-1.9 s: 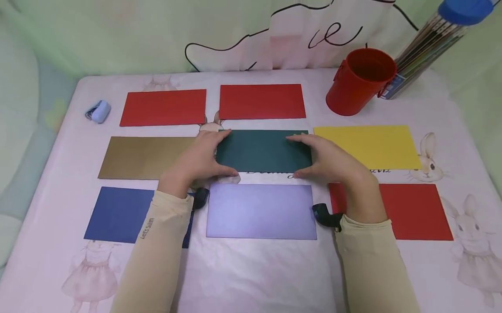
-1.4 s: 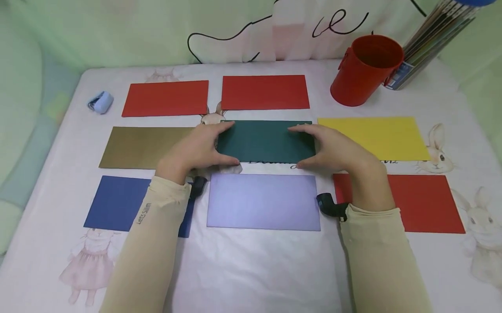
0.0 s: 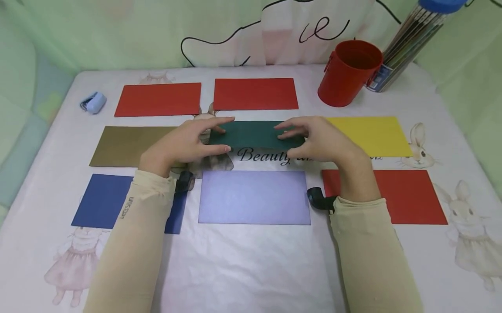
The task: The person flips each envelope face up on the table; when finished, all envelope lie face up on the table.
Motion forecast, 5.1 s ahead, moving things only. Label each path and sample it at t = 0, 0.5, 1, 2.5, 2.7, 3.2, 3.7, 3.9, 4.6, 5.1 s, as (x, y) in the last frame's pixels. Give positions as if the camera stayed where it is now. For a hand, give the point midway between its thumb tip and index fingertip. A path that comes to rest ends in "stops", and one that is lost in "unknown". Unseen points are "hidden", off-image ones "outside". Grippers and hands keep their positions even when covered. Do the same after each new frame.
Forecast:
dark green envelope: (257, 136) (257, 134) (256, 124) (255, 139) stops
left hand: (243, 135) (243, 128) (239, 113) (233, 132) (232, 133) (232, 132) (230, 127) (238, 121) (236, 182) (234, 195)
right hand: (293, 143) (294, 135) (296, 118) (306, 129) (305, 131) (304, 135) (304, 136) (297, 132) (297, 188) (300, 190)

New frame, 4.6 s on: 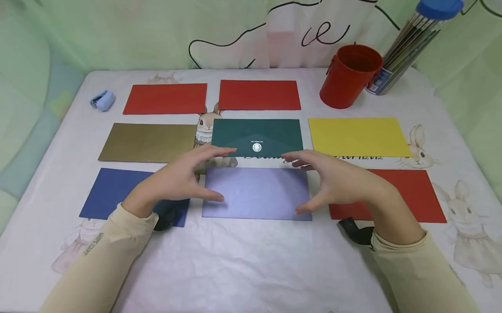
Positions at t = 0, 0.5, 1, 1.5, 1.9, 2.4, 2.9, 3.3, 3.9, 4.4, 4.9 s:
lavender envelope: (257, 193) (257, 193) (257, 193) (257, 193) (257, 194) (257, 193) (257, 193) (256, 189) (257, 178) (258, 180) (257, 183)
left hand: (240, 177) (239, 190) (238, 192) (237, 191) (238, 191) (236, 189) (237, 188) (236, 184) (229, 167) (230, 169) (232, 179)
right hand: (299, 184) (302, 187) (301, 189) (297, 195) (297, 191) (302, 183) (300, 184) (298, 185) (308, 166) (308, 172) (307, 176)

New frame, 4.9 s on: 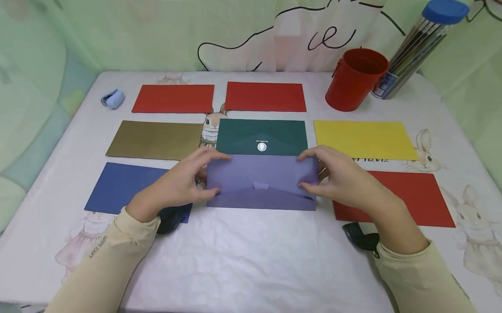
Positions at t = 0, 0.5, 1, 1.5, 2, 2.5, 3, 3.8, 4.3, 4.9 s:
dark blue envelope: (136, 189) (136, 189) (136, 189) (136, 189) (136, 189) (136, 189) (136, 189) (145, 191) (135, 179) (140, 179)
left hand: (237, 176) (237, 181) (238, 182) (237, 181) (239, 176) (168, 180) (129, 195) (131, 193) (109, 168) (105, 161)
right hand: (312, 175) (310, 183) (311, 186) (310, 185) (309, 186) (254, 189) (190, 195) (187, 207) (176, 182) (185, 166)

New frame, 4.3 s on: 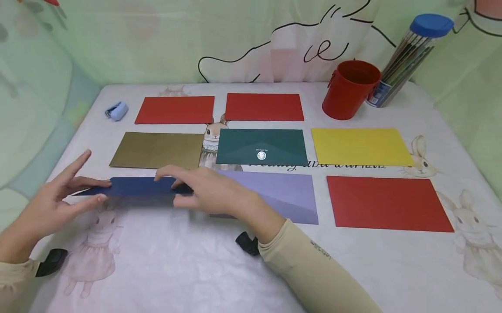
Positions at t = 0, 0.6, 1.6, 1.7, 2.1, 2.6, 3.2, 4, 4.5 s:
dark blue envelope: (140, 187) (143, 187) (154, 194) (155, 195) (155, 195) (158, 192) stops
left hand: (113, 177) (110, 170) (140, 189) (141, 189) (141, 188) (140, 150) (154, 151) (151, 145) (143, 133)
right hand: (179, 190) (187, 173) (207, 187) (207, 188) (208, 189) (191, 157) (197, 154) (191, 152) (189, 133)

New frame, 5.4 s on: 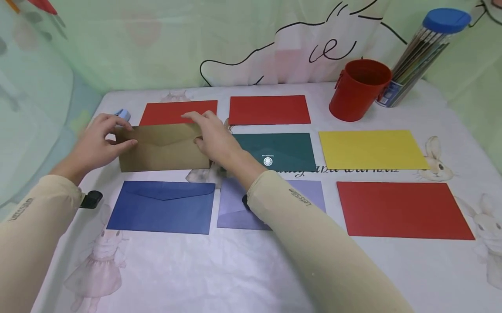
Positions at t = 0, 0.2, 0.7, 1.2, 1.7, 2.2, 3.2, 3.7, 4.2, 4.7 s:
yellow envelope: (373, 150) (373, 150) (373, 150) (373, 150) (373, 150) (373, 150) (384, 145) (386, 145) (379, 146) (378, 151)
left hand: (146, 137) (154, 141) (159, 146) (189, 127) (295, 128) (355, 154) (373, 139) (364, 132) (353, 140) (352, 142)
right hand: (202, 129) (207, 135) (213, 148) (227, 143) (349, 141) (407, 157) (421, 151) (433, 126) (412, 135) (407, 143)

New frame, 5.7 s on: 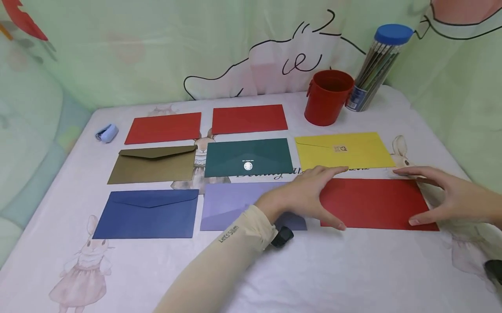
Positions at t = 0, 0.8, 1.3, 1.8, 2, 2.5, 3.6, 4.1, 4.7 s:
red envelope: (375, 203) (375, 203) (379, 191) (373, 189) (373, 197) (373, 202) (338, 204) stops
left hand: (358, 196) (355, 198) (361, 187) (345, 189) (342, 194) (339, 194) (241, 109) (238, 117) (233, 100)
right hand: (411, 194) (415, 202) (426, 172) (420, 178) (414, 188) (413, 200) (279, 121) (283, 121) (286, 109)

